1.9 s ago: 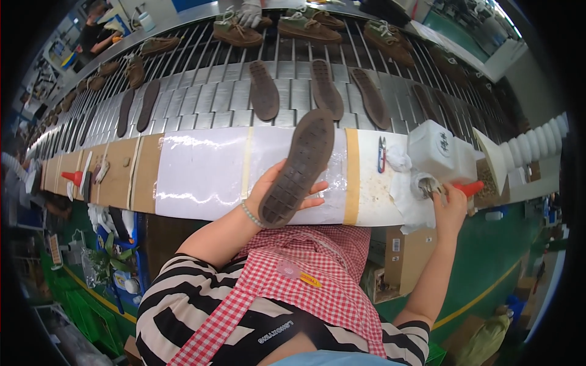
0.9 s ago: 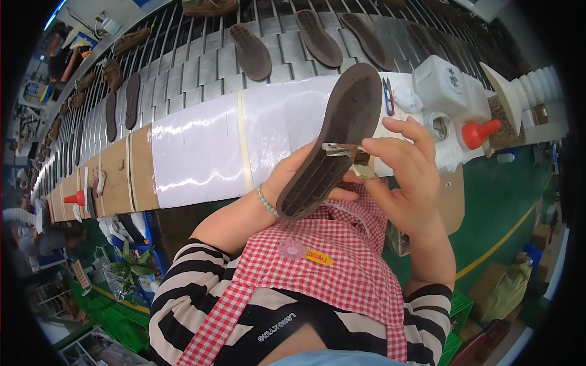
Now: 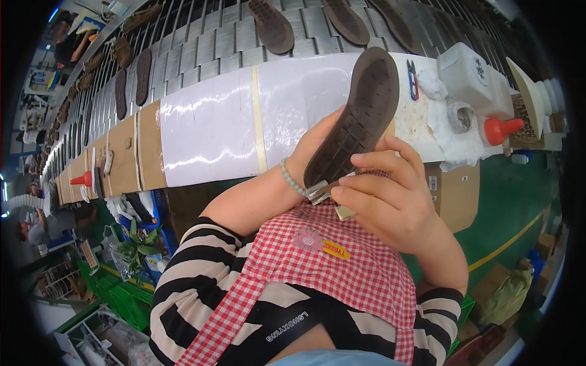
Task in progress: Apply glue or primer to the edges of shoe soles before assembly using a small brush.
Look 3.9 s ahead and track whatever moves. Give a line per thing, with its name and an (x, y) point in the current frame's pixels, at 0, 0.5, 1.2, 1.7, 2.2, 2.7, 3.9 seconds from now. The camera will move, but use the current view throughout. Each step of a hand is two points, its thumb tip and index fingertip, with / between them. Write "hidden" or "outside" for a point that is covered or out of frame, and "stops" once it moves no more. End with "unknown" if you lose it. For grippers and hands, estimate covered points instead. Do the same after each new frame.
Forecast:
brown rubber shoe sole: (358, 121) (357, 132) (349, 118) (352, 123) (350, 129) (301, 77) (347, 109)
small glue brush: (331, 190) (356, 181) (360, 178) (402, 140) (408, 134) (476, 116) (365, 134)
left hand: (346, 106)/(378, 111) (342, 108)/(383, 117) (335, 101)/(377, 103) (332, 112)/(376, 118) (325, 121)/(367, 129) (291, 73)/(311, 49) (326, 88)/(364, 88)
right hand: (356, 207)/(344, 193) (381, 210)/(366, 197) (375, 195)/(390, 167) (405, 161)/(428, 141) (417, 153)/(433, 125) (476, 123)/(488, 108) (388, 155)/(391, 125)

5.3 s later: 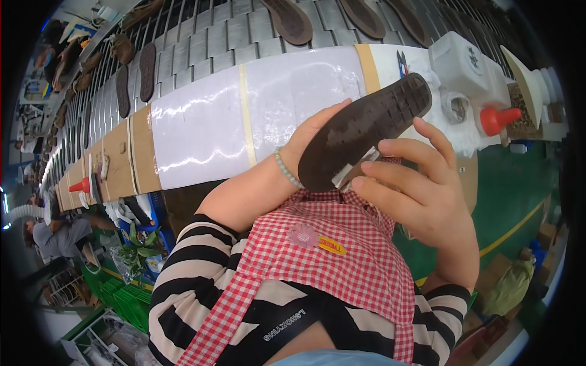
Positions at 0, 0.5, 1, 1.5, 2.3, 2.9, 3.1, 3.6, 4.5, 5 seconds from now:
brown rubber shoe sole: (362, 131) (356, 116) (360, 107) (372, 109) (369, 130) (369, 139) (363, 129) (266, 37) (251, 27) (251, 27)
small glue brush: (355, 170) (371, 167) (371, 161) (409, 127) (374, 132) (403, 116) (417, 95) (399, 126) (411, 83) (468, 124)
brown rubber shoe sole: (147, 71) (147, 71) (147, 71) (147, 71) (147, 71) (147, 71) (147, 71) (147, 71) (81, 77) (210, 48)
left hand: (350, 104)/(388, 109) (338, 89)/(381, 93) (341, 86)/(380, 85) (368, 110)/(393, 99) (347, 111)/(382, 118) (355, 117)/(389, 124) (341, 103)/(379, 113) (245, 29)/(261, 21) (149, 47)/(164, 31) (223, 39)/(270, 20)
right hand: (375, 199)/(361, 188) (391, 188)/(395, 160) (385, 179)/(398, 149) (413, 145)/(435, 121) (384, 151)/(391, 120) (413, 132)/(423, 103) (424, 117)/(438, 89) (407, 145)/(422, 114) (419, 98)/(431, 75) (472, 133)/(480, 116)

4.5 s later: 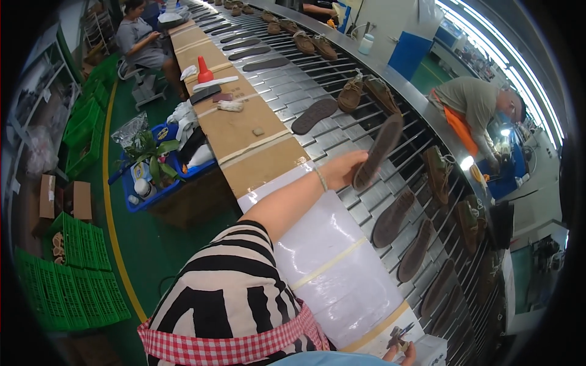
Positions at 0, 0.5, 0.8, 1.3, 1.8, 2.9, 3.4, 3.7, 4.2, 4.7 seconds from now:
small glue brush: (399, 338) outside outside outside outside (365, 332) (324, 328) (313, 329) (328, 342) (317, 339)
brown rubber shoe sole: (378, 152) (397, 263) (381, 289) (370, 298) (366, 293) (358, 324) (359, 318) (357, 319) (350, 326) (359, 316)
left hand: (366, 151)/(379, 156) (392, 237)/(409, 258) (376, 262)/(390, 283) (368, 277)/(378, 297) (370, 274)/(382, 292) (357, 308)/(364, 331) (362, 300)/(368, 319) (360, 301)/(372, 318) (358, 310)/(364, 329) (366, 296)/(377, 315)
right hand: (393, 346)/(411, 344) outside outside outside outside (359, 350)/(375, 340) (323, 347)/(335, 337) (312, 347)/(319, 339) (319, 360)/(324, 351) (308, 351)/(334, 348)

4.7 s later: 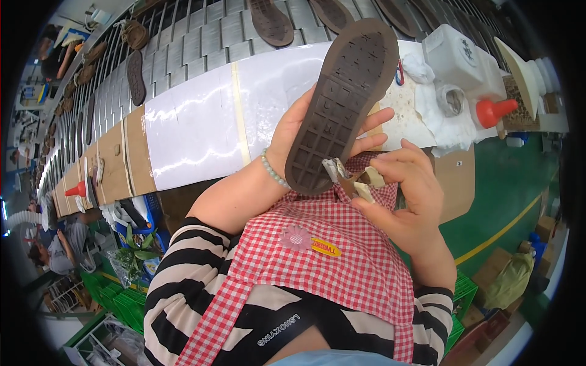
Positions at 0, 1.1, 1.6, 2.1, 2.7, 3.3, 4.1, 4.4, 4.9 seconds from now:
small glue brush: (348, 180) (409, 120) (462, 100) (460, 107) (471, 113) (338, 140) (328, 171) (351, 164) (355, 159)
brown rubber shoe sole: (342, 106) (354, 114) (349, 106) (288, 104) (326, 96) (353, 99) (357, 121) (358, 124) (346, 98)
left hand: (321, 82)/(366, 80) (328, 100)/(376, 105) (325, 91)/(366, 91) (244, 72)/(289, 65) (295, 76)/(342, 78) (332, 88)/(367, 87) (341, 98)/(378, 105) (344, 96)/(388, 109) (316, 70)/(370, 76)
right hand: (361, 200)/(375, 167) (413, 140)/(436, 117) (466, 113)/(483, 98) (458, 111)/(467, 97) (475, 124)/(484, 106) (364, 157)/(359, 131) (358, 189)/(341, 177) (380, 184)/(369, 169) (361, 184)/(377, 154)

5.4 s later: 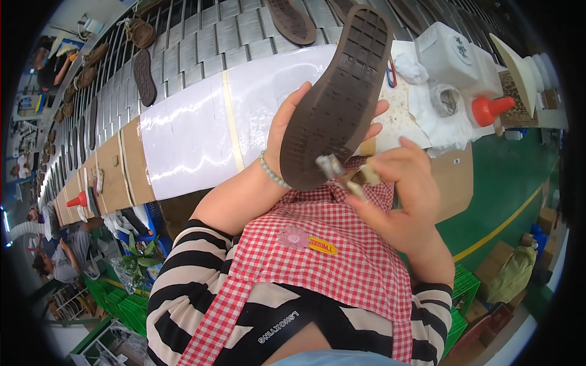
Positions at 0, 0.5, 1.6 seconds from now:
small glue brush: (343, 175) (376, 147) (359, 134)
brown rubber shoe sole: (339, 99) (344, 101) (360, 117)
left hand: (309, 79)/(367, 82) (313, 86)/(370, 89) (336, 110)/(374, 109)
right hand: (362, 190)/(374, 164) (382, 169)/(397, 144) (367, 152)/(377, 118)

